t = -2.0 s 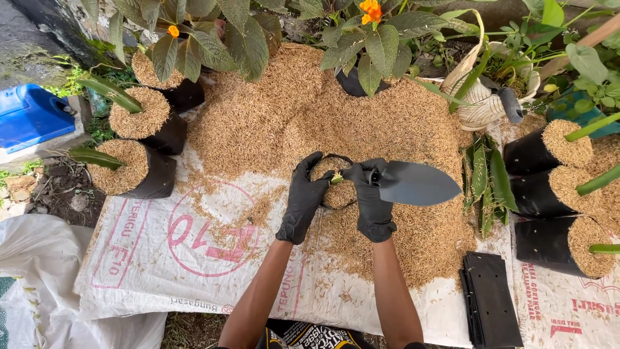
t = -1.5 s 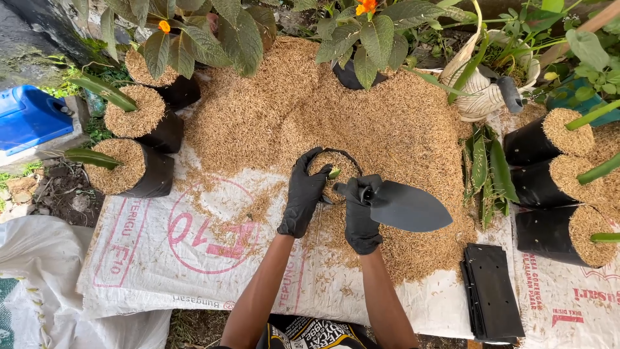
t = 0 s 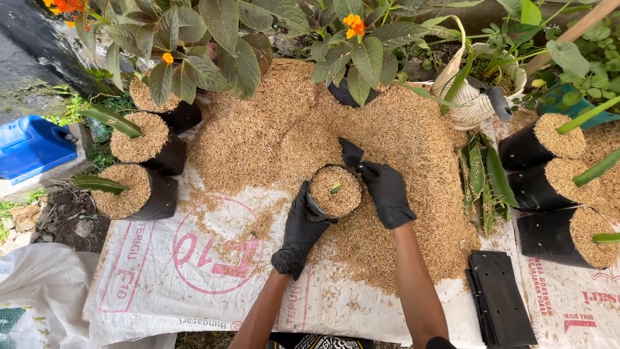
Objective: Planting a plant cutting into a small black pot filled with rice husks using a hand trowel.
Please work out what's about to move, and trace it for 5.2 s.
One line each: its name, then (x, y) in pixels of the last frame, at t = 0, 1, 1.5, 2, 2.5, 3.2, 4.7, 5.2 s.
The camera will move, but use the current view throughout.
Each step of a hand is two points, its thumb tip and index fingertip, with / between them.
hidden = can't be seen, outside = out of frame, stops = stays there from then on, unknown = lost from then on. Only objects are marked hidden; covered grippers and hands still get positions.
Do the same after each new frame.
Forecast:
black hand trowel: (355, 158) (340, 162) (361, 164) (374, 185) (379, 226) (381, 194) (409, 191) (401, 220)
left hand: (336, 225)/(305, 183) (333, 221)/(307, 184) (336, 221)/(305, 183) (334, 220)/(303, 184) (326, 218)/(323, 209) (316, 193)/(324, 177) (342, 187)/(338, 178) (336, 192)/(338, 178)
right hand: (360, 169)/(365, 165) (351, 164)/(350, 153) (391, 183)/(389, 172) (401, 209)/(404, 201) (424, 241)/(422, 232) (422, 213)/(425, 204) (380, 212)/(387, 193) (352, 204)/(358, 190)

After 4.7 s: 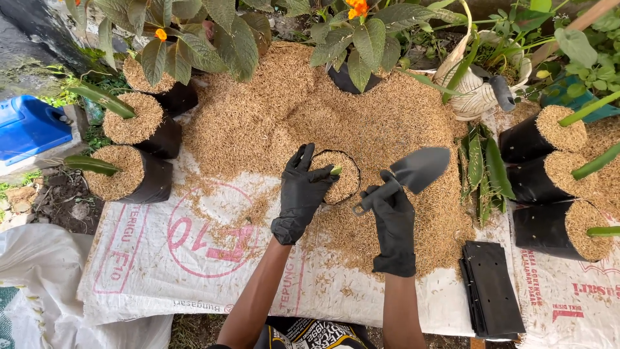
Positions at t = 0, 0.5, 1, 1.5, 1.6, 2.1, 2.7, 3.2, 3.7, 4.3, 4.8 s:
black hand trowel: (407, 176) (397, 206) (403, 185) (401, 176) (403, 175) (412, 184) (411, 213) (393, 211) (389, 203) (407, 191) (395, 179)
left hand: (338, 172)/(335, 162) (332, 177)/(335, 162) (323, 167)/(321, 153) (321, 164)/(327, 146) (322, 166)/(330, 147) (329, 169)/(330, 153) (329, 167)/(330, 152) (333, 164)/(331, 149) (336, 165)/(332, 153) (334, 164)/(330, 151) (331, 169)/(331, 154)
right hand: (377, 197)/(384, 178) (349, 189)/(354, 175) (349, 164)/(351, 166) (346, 156)/(355, 153) (347, 157)/(357, 153) (353, 166)/(363, 161) (355, 181)/(360, 184) (345, 187)/(343, 190) (338, 182)/(341, 191) (352, 165)/(357, 165) (351, 159)/(355, 159)

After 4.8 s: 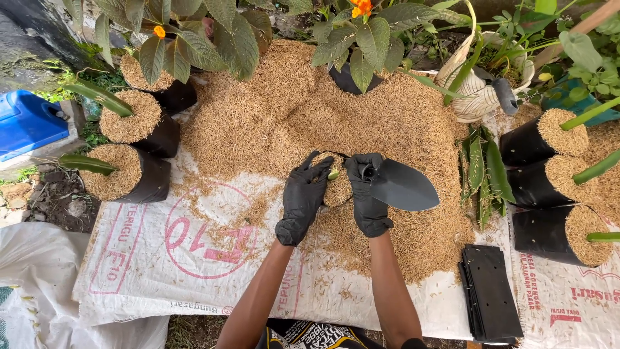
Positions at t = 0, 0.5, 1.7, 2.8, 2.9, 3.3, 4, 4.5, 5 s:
black hand trowel: (394, 182) (405, 187) (395, 198) (381, 157) (384, 154) (401, 176) (430, 223) (387, 161) (378, 159)
left hand: (330, 171)/(331, 156) (332, 166)/(330, 153) (331, 166)/(329, 155) (317, 156)/(311, 140) (319, 157)/(315, 144) (321, 160)/(312, 148) (326, 177)/(303, 150) (336, 209)/(307, 165) (327, 204)/(306, 163)
right hand: (351, 161)/(355, 161) (363, 179)/(363, 182) (349, 178)/(353, 177) (334, 157)/(338, 154) (334, 155)/(340, 149) (348, 162)/(355, 150) (369, 187)/(374, 192) (392, 173)/(399, 173) (323, 149)/(329, 141)

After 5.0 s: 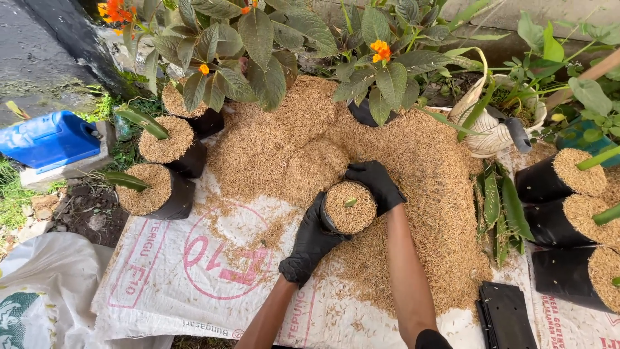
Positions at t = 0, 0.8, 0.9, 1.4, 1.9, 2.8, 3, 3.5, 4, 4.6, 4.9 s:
black hand trowel: (393, 189) (378, 186) (387, 192) (389, 243) (396, 237) (402, 227) (397, 233) (387, 198) (392, 190) (436, 186) (421, 198)
left hand: (343, 229)/(323, 189) (351, 237)/(325, 189) (351, 236)/(327, 190) (346, 234)/(324, 192) (343, 233)/(318, 193) (335, 222)/(337, 205) (346, 230)/(350, 216) (339, 202)/(343, 179) (342, 203)/(352, 189) (351, 205)/(346, 187) (351, 204)/(349, 191)
right hand: (341, 176)/(346, 169) (392, 205)/(401, 195) (399, 211)/(407, 202) (414, 260)/(411, 249) (423, 260)/(425, 247) (422, 249)/(427, 234) (423, 254)/(425, 238) (407, 219)/(415, 205) (404, 213)/(412, 201) (396, 198)/(406, 181) (367, 196)/(386, 175)

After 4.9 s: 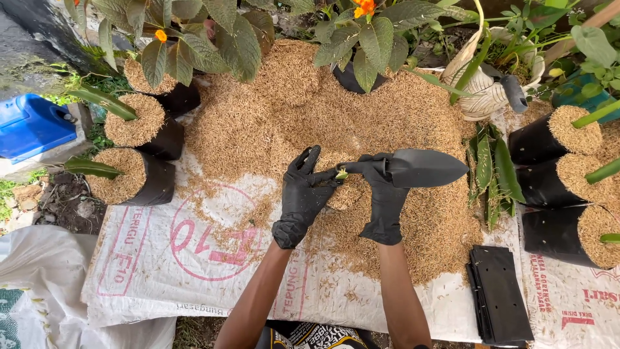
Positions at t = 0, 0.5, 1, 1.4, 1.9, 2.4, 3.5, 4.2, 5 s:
black hand trowel: (412, 169) (401, 145) (418, 166) (410, 187) (403, 212) (405, 198) (417, 215) (415, 168) (414, 172)
left hand: (339, 179)/(336, 165) (339, 178)/(336, 165) (338, 179)/(334, 165) (338, 180)/(334, 168) (334, 178)/(332, 166) (333, 176)/(333, 162) (341, 175)/(329, 157) (333, 176)/(330, 165) (339, 158)/(330, 136)
right hand: (355, 170)/(374, 146) (342, 154)/(363, 132) (368, 166)/(375, 153) (355, 180)/(361, 173) (352, 190)/(355, 187) (353, 186)/(357, 181) (362, 188)/(353, 190) (363, 161)/(370, 155) (360, 162)/(364, 157)

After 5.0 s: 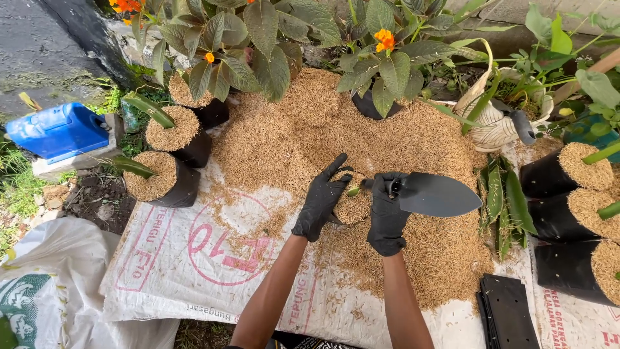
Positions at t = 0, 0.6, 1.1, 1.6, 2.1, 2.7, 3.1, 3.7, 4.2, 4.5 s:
black hand trowel: (426, 194) (425, 195) (429, 185) (403, 221) (411, 233) (414, 227) (431, 215) (391, 190) (379, 193) (379, 189)
left hand: (355, 177)/(348, 156) (353, 174)/(353, 163) (355, 175)/(356, 167) (353, 174)/(353, 167) (356, 176)/(355, 170) (355, 175)/(354, 169) (355, 175)/(353, 169) (354, 168)/(355, 161) (367, 186)/(366, 169) (369, 183)/(367, 168)
right hand: (375, 181)/(380, 177) (378, 174)/(378, 171) (378, 173)/(378, 171) (358, 205)/(355, 204) (354, 219)/(360, 214) (371, 214)/(380, 218) (364, 195)/(381, 188) (381, 218)/(397, 218) (370, 222)/(392, 208) (367, 224)/(381, 211)

